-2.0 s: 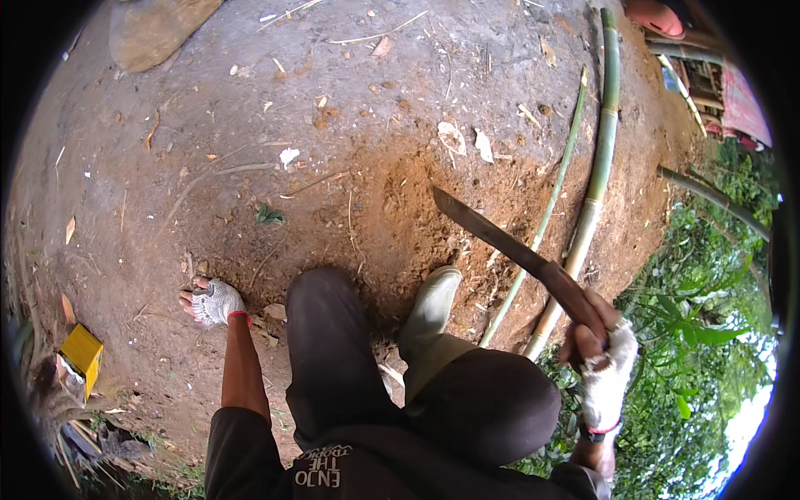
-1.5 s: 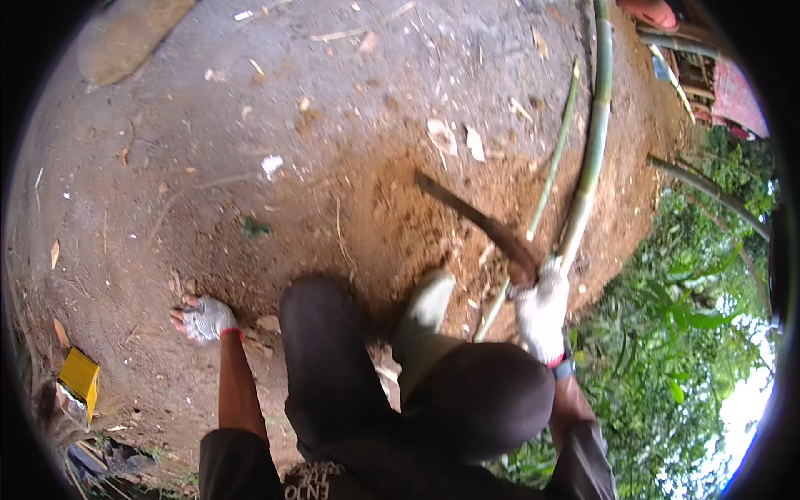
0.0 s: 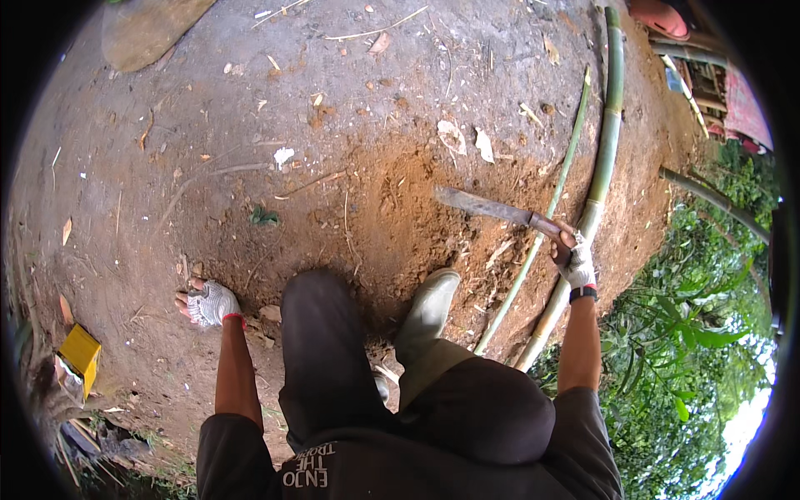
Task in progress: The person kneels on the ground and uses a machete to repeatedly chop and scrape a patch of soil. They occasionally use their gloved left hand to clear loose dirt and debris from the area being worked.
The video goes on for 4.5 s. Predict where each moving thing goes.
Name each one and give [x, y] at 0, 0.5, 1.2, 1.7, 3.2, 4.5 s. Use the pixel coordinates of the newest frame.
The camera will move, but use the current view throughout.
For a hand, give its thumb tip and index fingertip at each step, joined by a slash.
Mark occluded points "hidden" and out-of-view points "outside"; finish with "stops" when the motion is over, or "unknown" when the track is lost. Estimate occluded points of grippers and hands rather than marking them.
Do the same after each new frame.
machete with wooden handle: [506, 212] [518, 226] [685, 391] [463, 285] [553, 336] [578, 281]
left hand: [190, 279]/[177, 295] [192, 294]/[178, 308] [180, 318]/[168, 331] [179, 316]/[165, 331] [196, 316]/[180, 331] [503, 228]/[502, 208]
right hand: [562, 230]/[558, 221] [571, 246]/[567, 249] [585, 472]/[604, 440] [485, 373]/[495, 373] [595, 390]/[591, 358] [609, 316]/[609, 301]

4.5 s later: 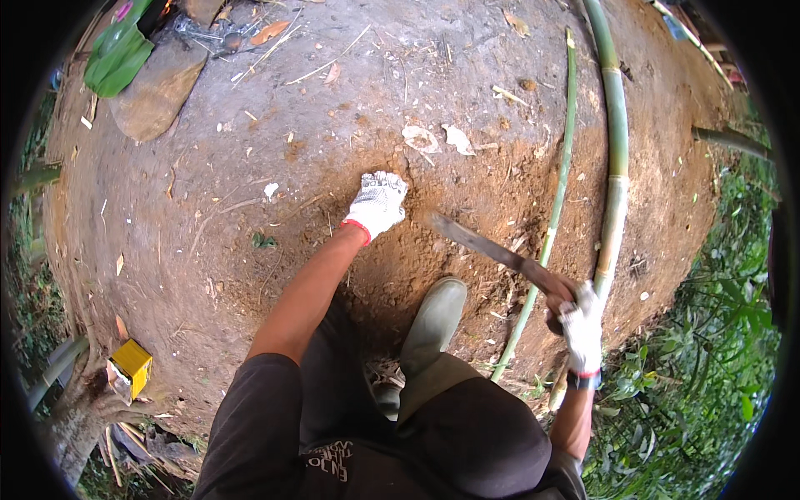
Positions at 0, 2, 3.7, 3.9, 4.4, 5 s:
machete with wooden handle: [502, 255] [483, 256] [684, 311] [437, 300] [425, 294] [405, 286]
left hand: [400, 209]/[401, 188] [392, 252]/[385, 235] [383, 245]/[374, 241] [377, 270]/[373, 274] [352, 248]/[362, 256] [342, 238]/[340, 237]
right hand: [561, 301]/[563, 280] [501, 326]/[499, 316] [536, 307]/[546, 288] [461, 366]/[473, 362] [452, 362]/[458, 353] [452, 336]/[462, 304]

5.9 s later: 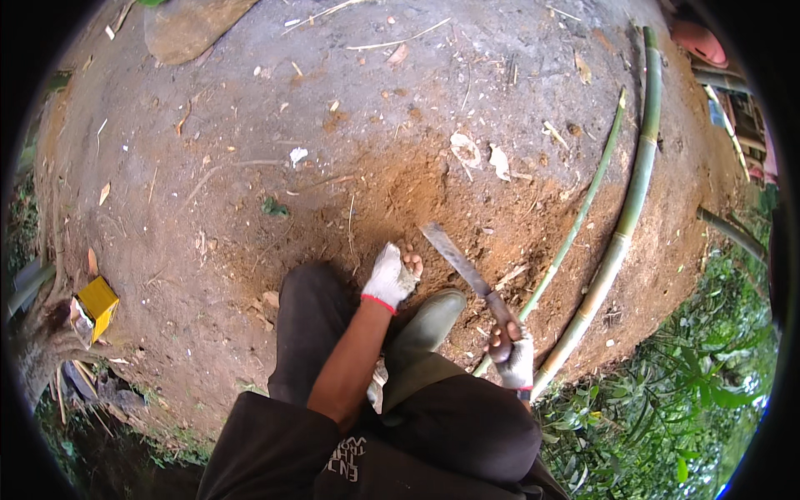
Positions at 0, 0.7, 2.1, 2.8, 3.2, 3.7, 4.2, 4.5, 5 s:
machete with wooden handle: [471, 276] [457, 243] [456, 342] [566, 294] [520, 311] [531, 317] [535, 314] [546, 320] [551, 346]
left hand: [387, 239]/[402, 245] [390, 225]/[387, 220] [404, 261]/[404, 267] [343, 255]/[336, 250] [453, 215]/[442, 191] [453, 283]/[441, 274] [464, 256]/[456, 240] [468, 249]/[465, 230] [417, 328]/[409, 313]
right hand: [514, 321]/[506, 309] [483, 300]/[492, 271] [483, 381]/[488, 379] [532, 379]/[540, 376] [502, 362]/[507, 366] [514, 365]/[515, 363] [524, 367]/[525, 363] [536, 373]/[537, 366] [558, 426]/[572, 393]

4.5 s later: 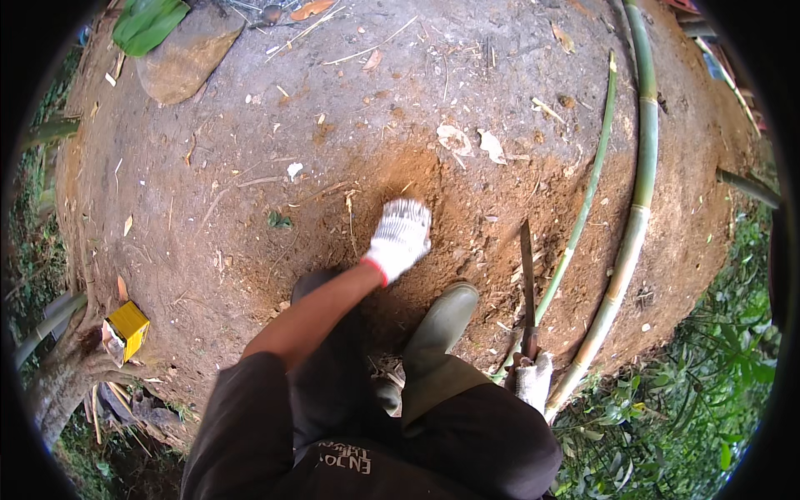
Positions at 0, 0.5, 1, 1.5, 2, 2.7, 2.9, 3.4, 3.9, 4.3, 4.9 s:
machete with wooden handle: [529, 297] [515, 323] [351, 278] [254, 343] [234, 462] [252, 369] [251, 354] [223, 448] [261, 365] [301, 380] [231, 384]
left hand: [422, 229]/[417, 210] [380, 314]/[374, 300] [203, 291]/[194, 295] [193, 319]/[187, 321] [184, 334]/[178, 335] [200, 331]/[193, 332] [200, 333]/[193, 334] [189, 330]/[183, 331] [194, 322]/[187, 325] [190, 329]/[183, 331] [195, 320]/[188, 321]
right hand: [521, 359]/[524, 351] [531, 421]/[550, 379] [393, 353]/[408, 330] [243, 378]/[253, 351] outside [238, 395]/[248, 373] [218, 381]/[234, 350] outside/[234, 493] [291, 407]/[279, 385] [340, 445]/[341, 436] [255, 432]/[245, 416]

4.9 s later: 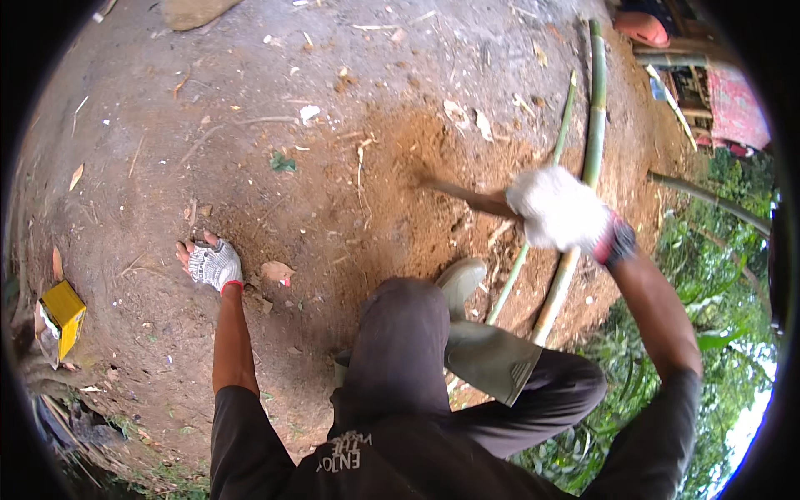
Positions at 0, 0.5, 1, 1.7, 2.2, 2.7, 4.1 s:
machete with wooden handle: [465, 195] [455, 258] [466, 294] [477, 222] [592, 230] [438, 180] [462, 207]
left hand: [202, 236]/[183, 244] [193, 247]/[174, 257] [181, 275]/[163, 284] [234, 236]/[209, 247] [219, 230]/[196, 239] [193, 222]/[173, 231] [203, 245]/[183, 254]
right hand: [552, 217]/[542, 198] [494, 329]/[495, 326] [506, 357]/[509, 347] [496, 288]/[496, 276] [651, 286]/[655, 251] [474, 199]/[469, 185] [509, 232]/[507, 221]

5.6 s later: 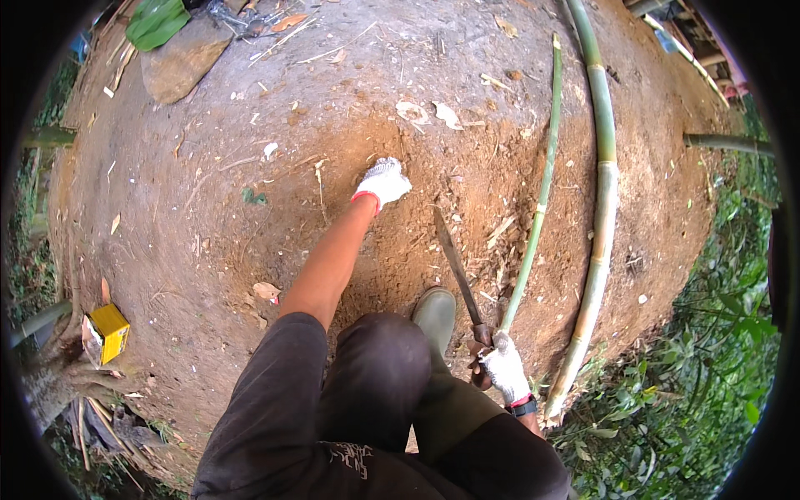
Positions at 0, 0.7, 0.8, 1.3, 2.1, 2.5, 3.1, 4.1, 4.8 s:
machete with wooden handle: [462, 285] [469, 282] [469, 281] [453, 265] [533, 189] [423, 232] [266, 307] [256, 235] [222, 215]
left hand: [404, 182]/[395, 172] [414, 180]/[405, 160] [407, 174]/[399, 161] [385, 196]/[374, 197] [356, 228]/[347, 231] [279, 241]/[274, 241] [184, 270]/[167, 271] [184, 249]/[168, 247] [191, 240]/[175, 240]
right hand: [477, 349]/[479, 345] [482, 342]/[482, 337] [492, 343]/[494, 339] [466, 314]/[473, 318] [477, 257]/[483, 253] [445, 317]/[453, 306] [322, 410]/[302, 326] [274, 273]/[276, 258] [218, 241]/[233, 228]

